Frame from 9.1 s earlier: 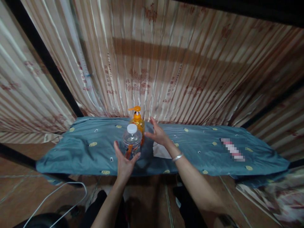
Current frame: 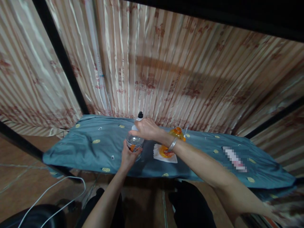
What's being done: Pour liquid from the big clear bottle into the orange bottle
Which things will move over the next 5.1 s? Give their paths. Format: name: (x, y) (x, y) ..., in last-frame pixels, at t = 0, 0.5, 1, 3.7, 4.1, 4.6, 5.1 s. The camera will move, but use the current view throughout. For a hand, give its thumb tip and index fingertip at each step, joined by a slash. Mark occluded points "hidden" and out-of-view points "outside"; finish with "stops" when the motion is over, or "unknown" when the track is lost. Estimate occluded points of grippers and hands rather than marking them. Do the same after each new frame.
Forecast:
big clear plastic bottle: (135, 143) (136, 143) (137, 142) (136, 141) (142, 140) (145, 140) (146, 141)
white bottle cap: (135, 129) (135, 130) (136, 130) (189, 161) stops
right hand: (127, 132)/(136, 129) (129, 134)/(136, 131) (134, 136)/(136, 130) (124, 150)/(137, 131) (131, 141)/(144, 128) (136, 143)/(145, 127) (142, 148)/(153, 124)

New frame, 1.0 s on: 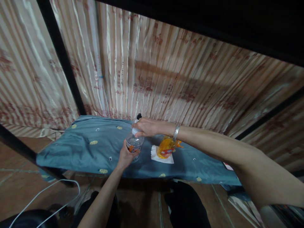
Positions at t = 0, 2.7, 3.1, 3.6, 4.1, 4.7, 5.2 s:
big clear plastic bottle: (135, 144) (134, 142) (141, 141) (144, 141) (145, 142) (141, 145) (140, 146)
orange bottle: (166, 147) (166, 147) (166, 147) (166, 147) (166, 147) (171, 142) (168, 141)
white bottle cap: (135, 131) (184, 162) stops
right hand: (133, 137)/(135, 131) (123, 151)/(135, 132) (131, 142)/(142, 129) (136, 143)/(144, 128) (141, 148)/(152, 126) (165, 146)/(168, 133) (158, 145)/(165, 138)

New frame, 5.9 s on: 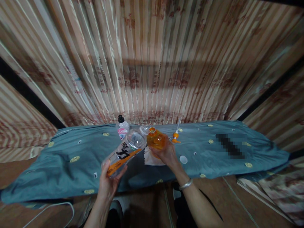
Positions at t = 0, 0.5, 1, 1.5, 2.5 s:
left hand: (112, 158)/(111, 157) (110, 156)/(105, 154) (110, 158)/(103, 154) (113, 157)/(102, 152) (115, 156)/(97, 152)

